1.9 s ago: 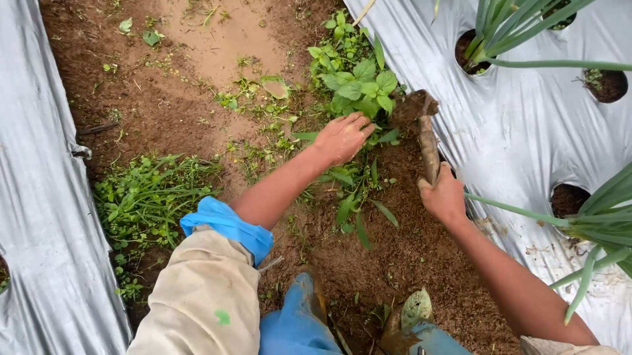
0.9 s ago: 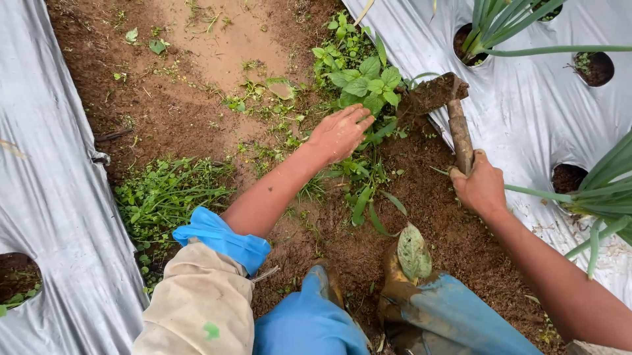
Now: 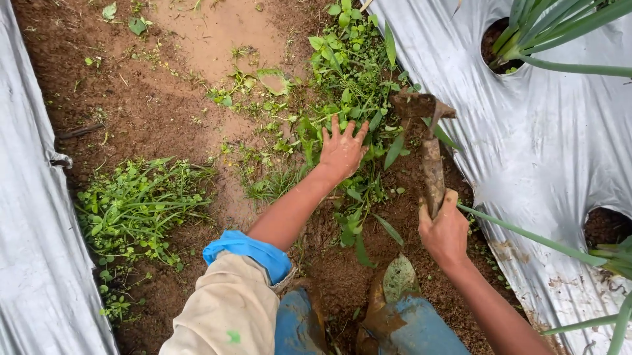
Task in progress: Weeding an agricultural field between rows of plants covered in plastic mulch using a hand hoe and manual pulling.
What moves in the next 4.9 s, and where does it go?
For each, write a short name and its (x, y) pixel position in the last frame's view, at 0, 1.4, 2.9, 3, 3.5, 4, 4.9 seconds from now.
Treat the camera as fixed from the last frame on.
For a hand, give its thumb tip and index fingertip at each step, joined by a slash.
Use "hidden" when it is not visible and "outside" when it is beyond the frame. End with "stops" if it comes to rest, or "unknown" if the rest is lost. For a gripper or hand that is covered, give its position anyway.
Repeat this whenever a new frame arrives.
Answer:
hand hoe with wooden handle: (432, 156) (440, 159) (400, 137) (405, 137) (409, 139) (406, 146) (394, 174)
broad-leaved weed plant: (346, 126) (348, 92) (337, 96) (336, 97) (338, 96) (339, 97) (342, 102)
left hand: (366, 150)/(365, 127) (384, 135)/(387, 123) (354, 156)/(356, 144) (353, 156)/(356, 146) (353, 158)/(354, 148) (349, 162)/(350, 151) (342, 163)/(341, 150)
right hand: (421, 208)/(437, 202) (413, 209)/(432, 204) (401, 190)/(417, 176) (401, 189)/(417, 176) (399, 193)/(414, 184) (398, 201)/(413, 190) (391, 230)/(403, 215)

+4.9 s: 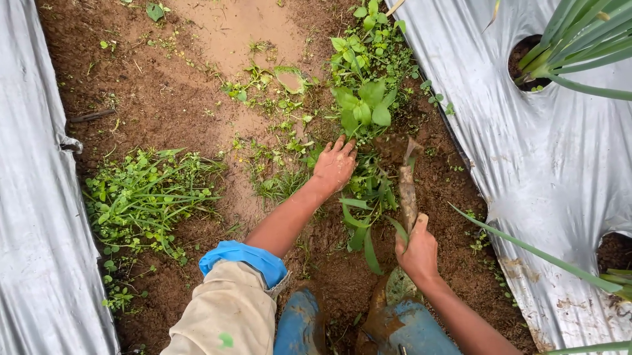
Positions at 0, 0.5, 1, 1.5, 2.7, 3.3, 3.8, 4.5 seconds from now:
hand hoe with wooden handle: (407, 181) (420, 147) (407, 155) (422, 148) (403, 163) (415, 174) (417, 197) (414, 196)
broad-leaved weed plant: (363, 106) (360, 100) (362, 100) (370, 94) (375, 102) stops
clump of long-leaved grassy weeds: (369, 191) (373, 187) (374, 186) (376, 185) (370, 184) (365, 189) (353, 178) (350, 178)
left hand: (354, 166)/(354, 153) (356, 170)/(355, 153) (362, 173)/(359, 160) (370, 176)/(367, 166) (361, 176)/(356, 168) (400, 223)/(392, 164) (359, 173)/(382, 145) (351, 186)/(358, 179)
right hand: (401, 238)/(414, 224) (411, 196)/(427, 185) (406, 202)/(424, 188) (411, 194)/(428, 184) (398, 215)/(413, 202) (410, 220)/(420, 214) (402, 248)/(426, 230) (404, 244)/(418, 233)

